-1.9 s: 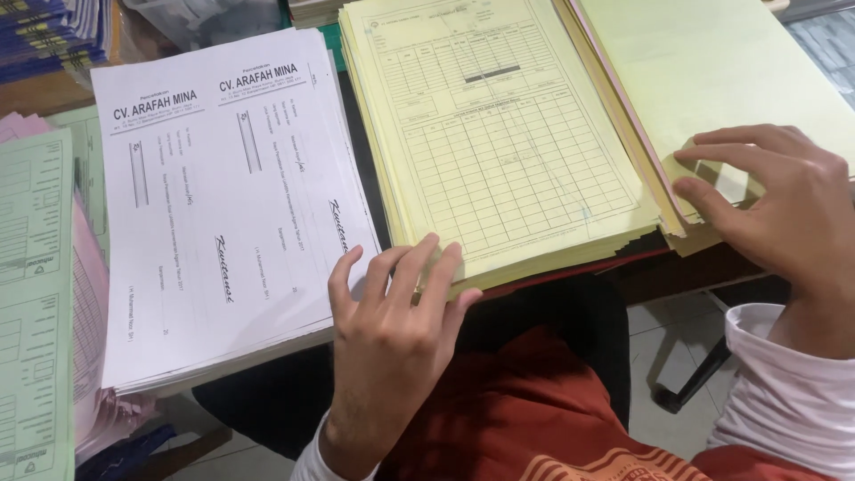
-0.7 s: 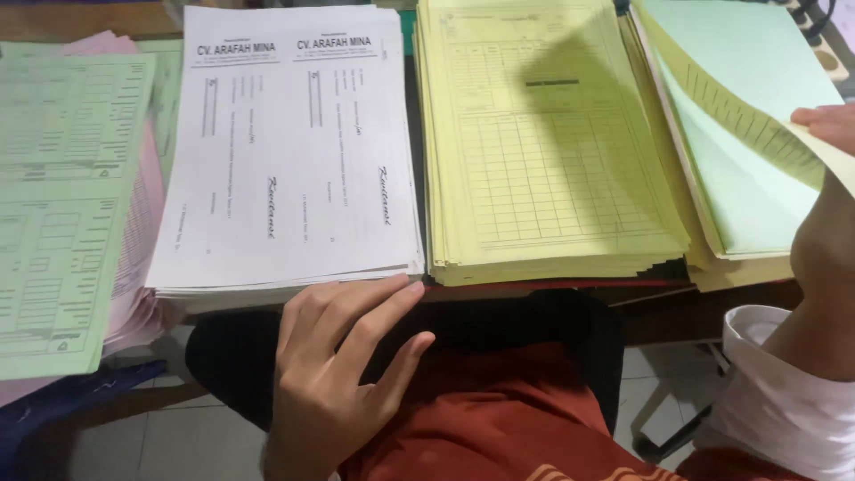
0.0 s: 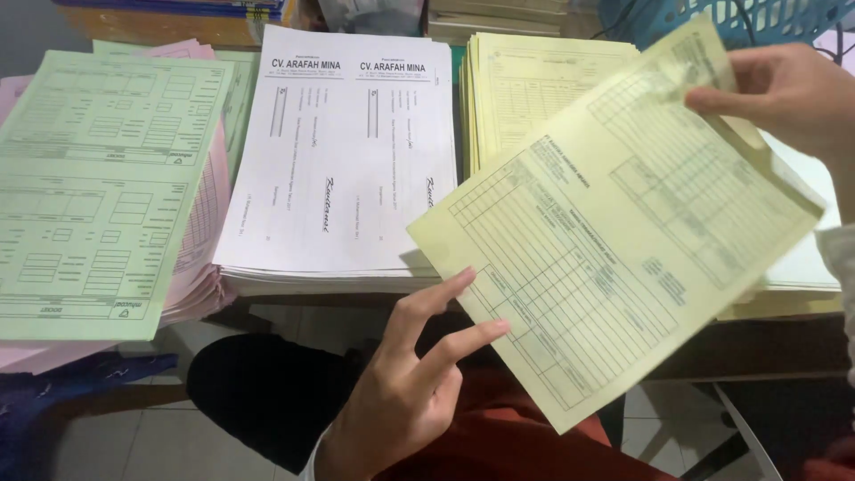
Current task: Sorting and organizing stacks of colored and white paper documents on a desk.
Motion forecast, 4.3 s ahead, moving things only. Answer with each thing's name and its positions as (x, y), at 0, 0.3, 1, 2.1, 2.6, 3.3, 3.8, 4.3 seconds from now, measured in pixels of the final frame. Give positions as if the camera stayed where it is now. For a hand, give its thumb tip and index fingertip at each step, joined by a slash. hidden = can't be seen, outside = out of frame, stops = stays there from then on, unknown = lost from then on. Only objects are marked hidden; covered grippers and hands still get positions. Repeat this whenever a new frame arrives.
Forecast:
yellow form with two tables: (621, 227) (591, 186) (553, 186) (591, 151) (576, 161) (571, 154) (574, 148) (565, 145)
left hand: (439, 344)/(500, 326) (495, 320)/(507, 312) (550, 306)/(559, 310) (553, 280)/(547, 235) (549, 280)/(548, 238) (554, 274)/(551, 249) (524, 277)/(549, 251) (554, 293)/(547, 256)
right hand: (695, 100)/(681, 102) (604, 76)/(600, 79) (654, 59)/(627, 37) unknown

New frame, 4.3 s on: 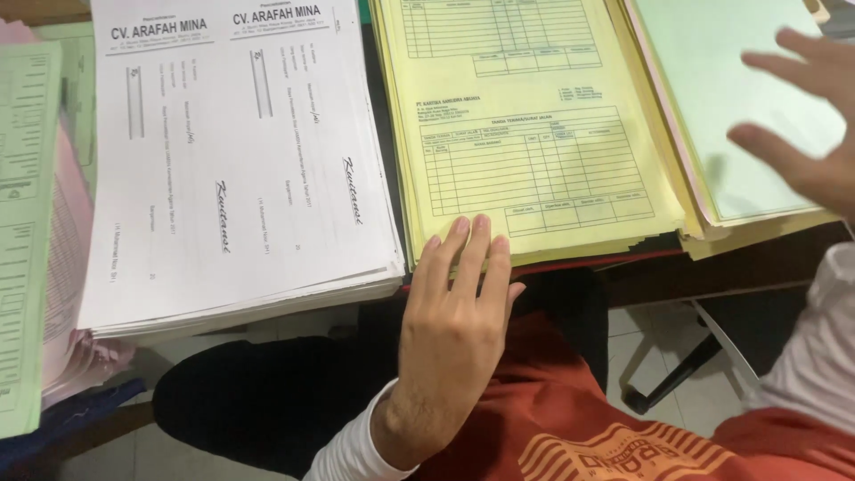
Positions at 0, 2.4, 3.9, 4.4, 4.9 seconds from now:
green checklist form: (728, 87) (387, 410) hidden (10, 311) (10, 311)
green docket form: (24, 214) (24, 214) outside outside (133, 325)
left hand: (516, 279)/(501, 242) outside/(21, 444) outside outside outside
right hand: (732, 133)/(751, 49) (560, 288)/(455, 231) unknown

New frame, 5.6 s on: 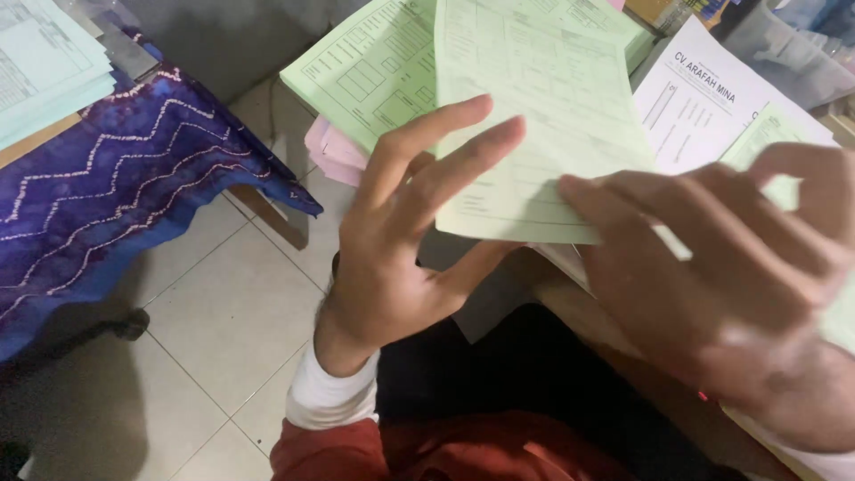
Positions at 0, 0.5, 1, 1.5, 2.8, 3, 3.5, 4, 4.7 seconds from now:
green checklist form: (768, 147) (768, 147) (768, 147) (768, 147) (768, 147) outside (713, 141) (493, 108) (473, 92)
green docket form: (534, 114) (455, 66) (466, 81) (467, 86) (574, 60) stops
left hand: (507, 216)/(491, 151) (337, 89)/(311, 43) (278, 90)/(279, 35) (288, 98)/(284, 61) (422, 174)/(392, 149) (484, 193)/(451, 170) (537, 203)/(512, 157) (360, 171)/(377, 197) (276, 132)/(236, 59)
right hand: (558, 230)/(581, 188) (496, 180)/(498, 187) (427, 225)/(421, 166) (600, 86)/(587, 32) (788, 357)/(800, 295) (808, 340)/(814, 317) (788, 216)/(754, 210) (563, 151)/(558, 153) (627, 97)/(582, 67)

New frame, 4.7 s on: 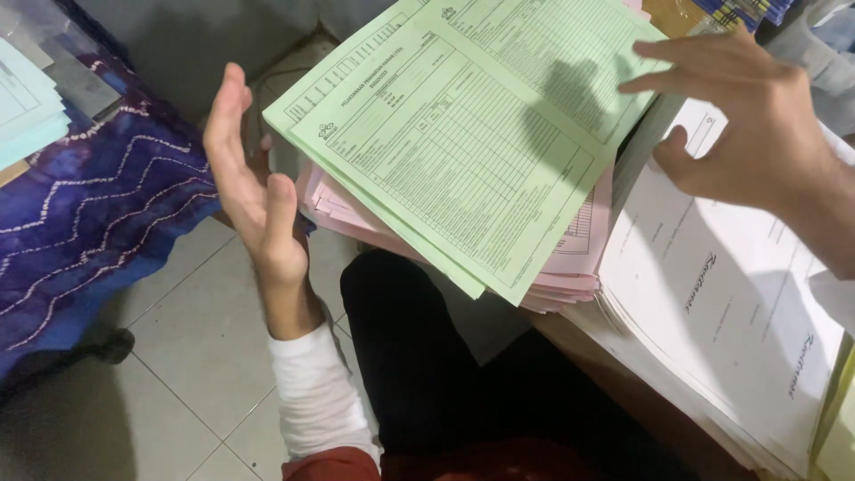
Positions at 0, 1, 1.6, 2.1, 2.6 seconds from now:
green checklist form: (501, 114) (487, 104) (481, 92) stops
left hand: (281, 180)/(228, 88) (286, 136)/(274, 85) (293, 181)/(225, 127) outside outside
right hand: (679, 122)/(629, 87) (640, 97)/(625, 19) (709, 100)/(706, 18) unknown

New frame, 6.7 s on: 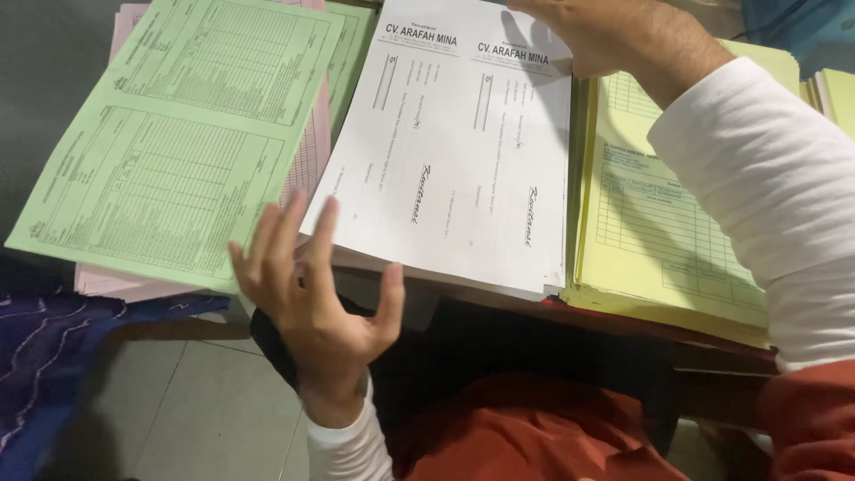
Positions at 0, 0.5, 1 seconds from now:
left hand: (397, 261)/(342, 211) (374, 231)/(345, 200) (529, 251)/(503, 226)

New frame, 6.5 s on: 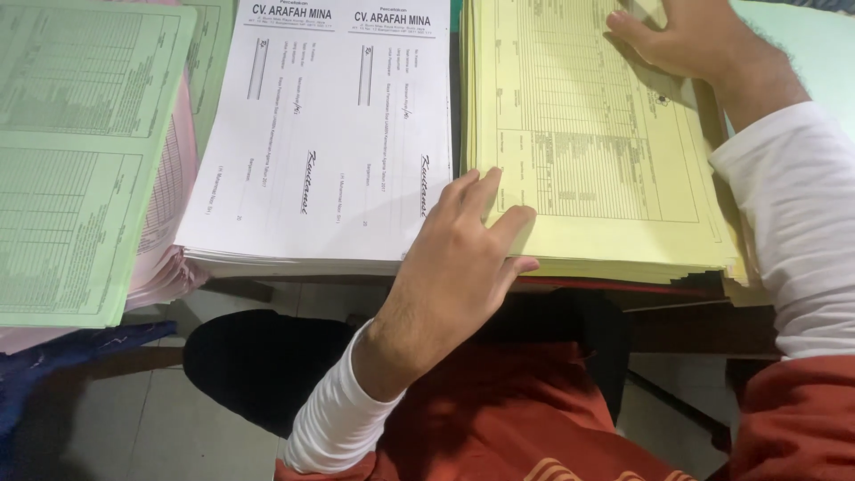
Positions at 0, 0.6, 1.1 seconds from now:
left hand: (536, 264)/(526, 214) (566, 272)/(543, 192) (563, 262)/(536, 211)
right hand: (613, 18)/outside outside (573, 54)/outside

